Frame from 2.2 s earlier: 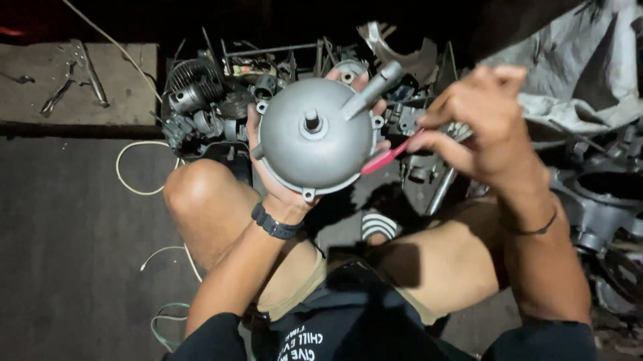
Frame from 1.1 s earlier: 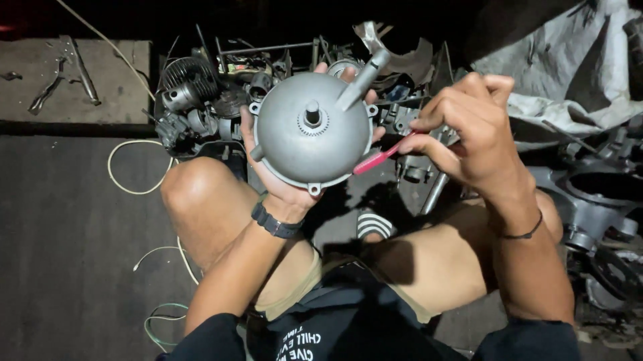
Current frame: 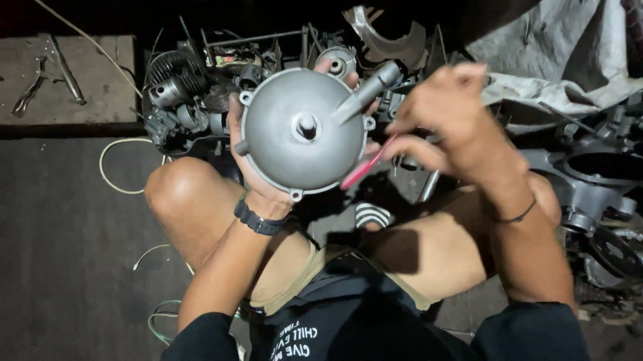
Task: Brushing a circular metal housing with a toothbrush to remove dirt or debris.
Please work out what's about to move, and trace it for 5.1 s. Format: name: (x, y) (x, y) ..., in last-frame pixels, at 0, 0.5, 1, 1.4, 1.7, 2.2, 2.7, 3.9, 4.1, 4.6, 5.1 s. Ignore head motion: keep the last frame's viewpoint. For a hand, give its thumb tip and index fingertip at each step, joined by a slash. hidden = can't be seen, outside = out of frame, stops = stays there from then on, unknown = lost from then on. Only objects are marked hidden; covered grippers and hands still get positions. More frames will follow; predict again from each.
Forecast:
round silver metal housing: (304, 130) (305, 137) (301, 136) (302, 122) (295, 117) (281, 117) (279, 116) (281, 115) (285, 116) stops
pink and red toothbrush: (380, 155) (394, 147) (397, 140) (359, 160) (367, 151) (347, 174) (350, 176) (360, 173) (381, 164) (377, 116) (341, 170)
left hand: (238, 93)/(329, 60) (242, 94)/(337, 73) (237, 95)/(330, 73) (232, 104)/(304, 58) (221, 108)/(282, 51) (217, 121)/(254, 60) (213, 125)/(248, 59) (209, 124)/(254, 55) (210, 119)/(260, 52) (212, 114)/(277, 46) (213, 107)/(281, 46)
right hand: (377, 152)/(395, 139) (391, 142)/(418, 130) (392, 137)/(420, 122) (358, 156)/(382, 146) (366, 148)/(386, 137) (363, 180)/(368, 174) (369, 185)/(378, 181) (379, 180)/(393, 175) (400, 173)/(405, 167) (392, 129)/(391, 118) (353, 178)/(365, 177)

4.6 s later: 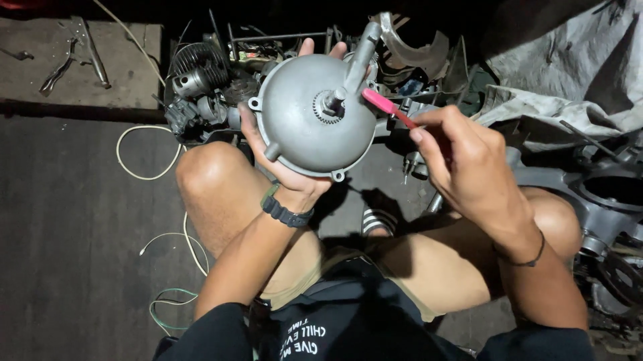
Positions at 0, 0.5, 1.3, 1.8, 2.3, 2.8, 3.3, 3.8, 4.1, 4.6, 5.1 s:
pink and red toothbrush: (405, 119) (364, 171) (381, 148) (373, 157) (403, 119) (372, 159) (372, 157) (401, 119) (392, 134) (358, 176) (401, 120)
left hand: (246, 105)/(311, 45) (247, 99)/(315, 45) (240, 93)/(316, 39) (242, 93)/(320, 40) (250, 92)/(328, 45) (242, 89)/(319, 39) (250, 88)/(318, 36) (243, 89)/(330, 42) (239, 92)/(321, 39) (238, 97)/(295, 43) (244, 98)/(324, 44)
right hand: (419, 134)/(419, 122) (376, 179)/(389, 179) (391, 159)/(398, 155) (384, 168)/(393, 165) (408, 131)/(413, 126) (380, 168)/(386, 161) (380, 167)/(386, 161) (406, 132)/(412, 128) (397, 145)/(402, 143) (366, 180)/(374, 179) (409, 134)/(419, 133)

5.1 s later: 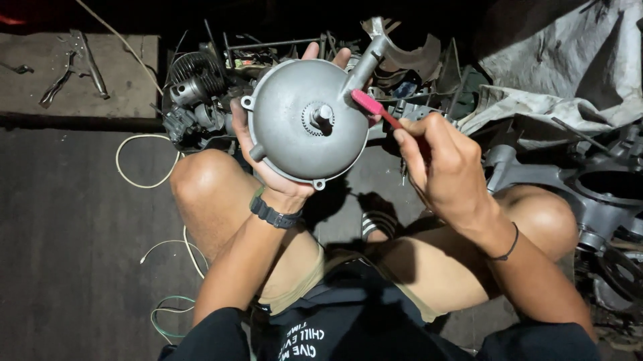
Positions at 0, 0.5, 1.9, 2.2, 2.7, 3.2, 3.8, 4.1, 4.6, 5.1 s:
round silver metal housing: (308, 120) (312, 120) (308, 129) (306, 129) (310, 131) (310, 134) (323, 139) (327, 144) (345, 151) (348, 154)
pink and red toothbrush: (394, 121) (355, 181) (390, 131) (380, 146) (403, 118) (407, 118) (369, 157) (396, 120) (375, 170) (399, 127)
left hand: (238, 102)/(317, 48) (238, 103)/(322, 50) (240, 114)/(316, 56) (235, 113)/(311, 55) (240, 116)/(318, 56) (240, 123)/(321, 59) (260, 129)/(341, 68) (270, 131)/(346, 69) (303, 141)/(365, 84) (308, 130)/(372, 92)
right hand: (402, 134)/(412, 133) (367, 183)/(378, 185) (407, 152)/(410, 140) (394, 163)/(395, 150) (418, 139)/(418, 124) (424, 134)/(425, 122) (388, 174)/(383, 158) (411, 139)/(409, 122) (403, 187)/(397, 172) (419, 138)/(422, 128)

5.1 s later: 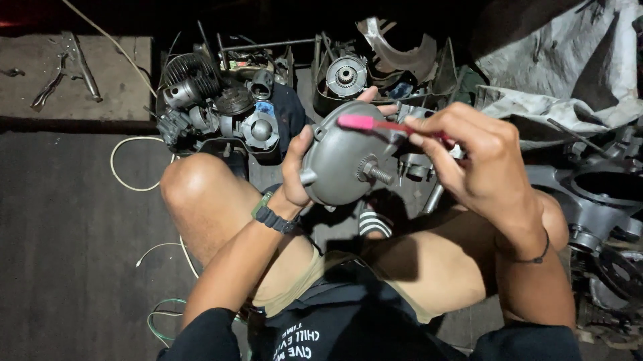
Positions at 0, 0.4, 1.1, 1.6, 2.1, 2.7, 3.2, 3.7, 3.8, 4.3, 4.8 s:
round silver metal housing: (347, 153) (354, 160) (360, 166) (356, 162) stops
pink and red toothbrush: (397, 126) (383, 151) (407, 131) (386, 160) (401, 148) (412, 134) (383, 166) (412, 138) (400, 147) (404, 142) (387, 158)
left hand: (306, 131)/(370, 91) (317, 121)/(383, 103) (323, 122)/(391, 115) (319, 116)/(391, 108) (318, 118)/(392, 109) (318, 113)/(387, 106) (323, 118)/(390, 112) stops
right hand: (418, 138)/(420, 128) (393, 153)/(409, 150) (408, 133)/(432, 127) (393, 161)/(409, 152) (402, 149)/(415, 143) (415, 135)/(436, 127) (385, 169)/(405, 156) (416, 138)/(439, 128) (401, 151)/(421, 139) (406, 145)/(429, 133) (385, 165)/(409, 149)

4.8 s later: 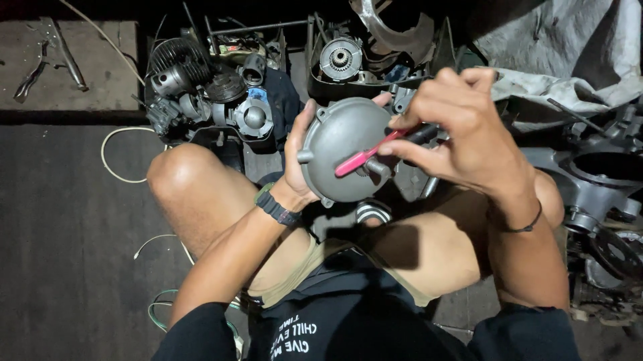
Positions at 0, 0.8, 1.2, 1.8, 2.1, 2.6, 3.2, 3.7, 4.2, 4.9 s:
round silver metal housing: (349, 149) (344, 145) (347, 149) (347, 150) (350, 150) (350, 149) (340, 137) (329, 125) (336, 126) (358, 131)
pink and red toothbrush: (380, 146) (376, 144) (394, 123) (397, 121) (381, 140) (403, 113) (396, 107) (392, 92) (384, 112) (366, 130)
left hand: (310, 102)/(381, 97) (302, 99)/(377, 87) (307, 103)/(382, 93) (305, 104)/(380, 95) (310, 104)/(380, 92) (309, 104)/(377, 90) (291, 101)/(359, 72) (274, 109)/(322, 58) (272, 103)/(335, 57) (283, 96)/(364, 77)
right hand: (378, 153)/(403, 137) (370, 150)/(398, 138) (389, 126)/(420, 114) (390, 124)/(422, 113) (375, 145)/(402, 131) (400, 115)/(432, 105) (408, 110)/(418, 99) (368, 127)/(378, 101) (374, 126)/(383, 117) (392, 127)/(377, 115)

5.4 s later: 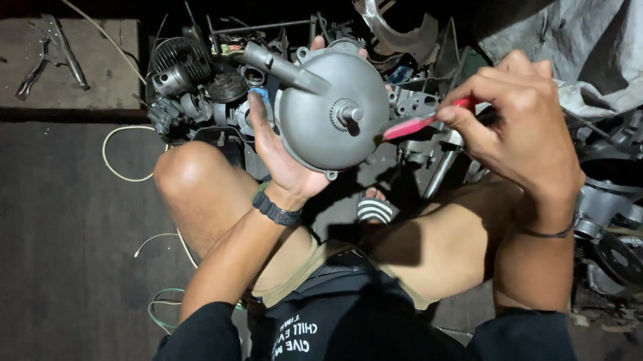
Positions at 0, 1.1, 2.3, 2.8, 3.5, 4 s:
pink and red toothbrush: (434, 117) (397, 130) (400, 129) (408, 126) (381, 156) (422, 124)
left hand: (253, 93)/(321, 42) (252, 99)/(310, 40) (245, 99)/(307, 39) (251, 94)/(317, 46) (254, 93)/(325, 51) (252, 92)/(327, 42)
right hand: (440, 110)/(450, 111) (411, 134)/(424, 131) (414, 131)/(421, 134) (421, 128)/(430, 127) (396, 154)/(410, 156) (437, 125)/(454, 110)

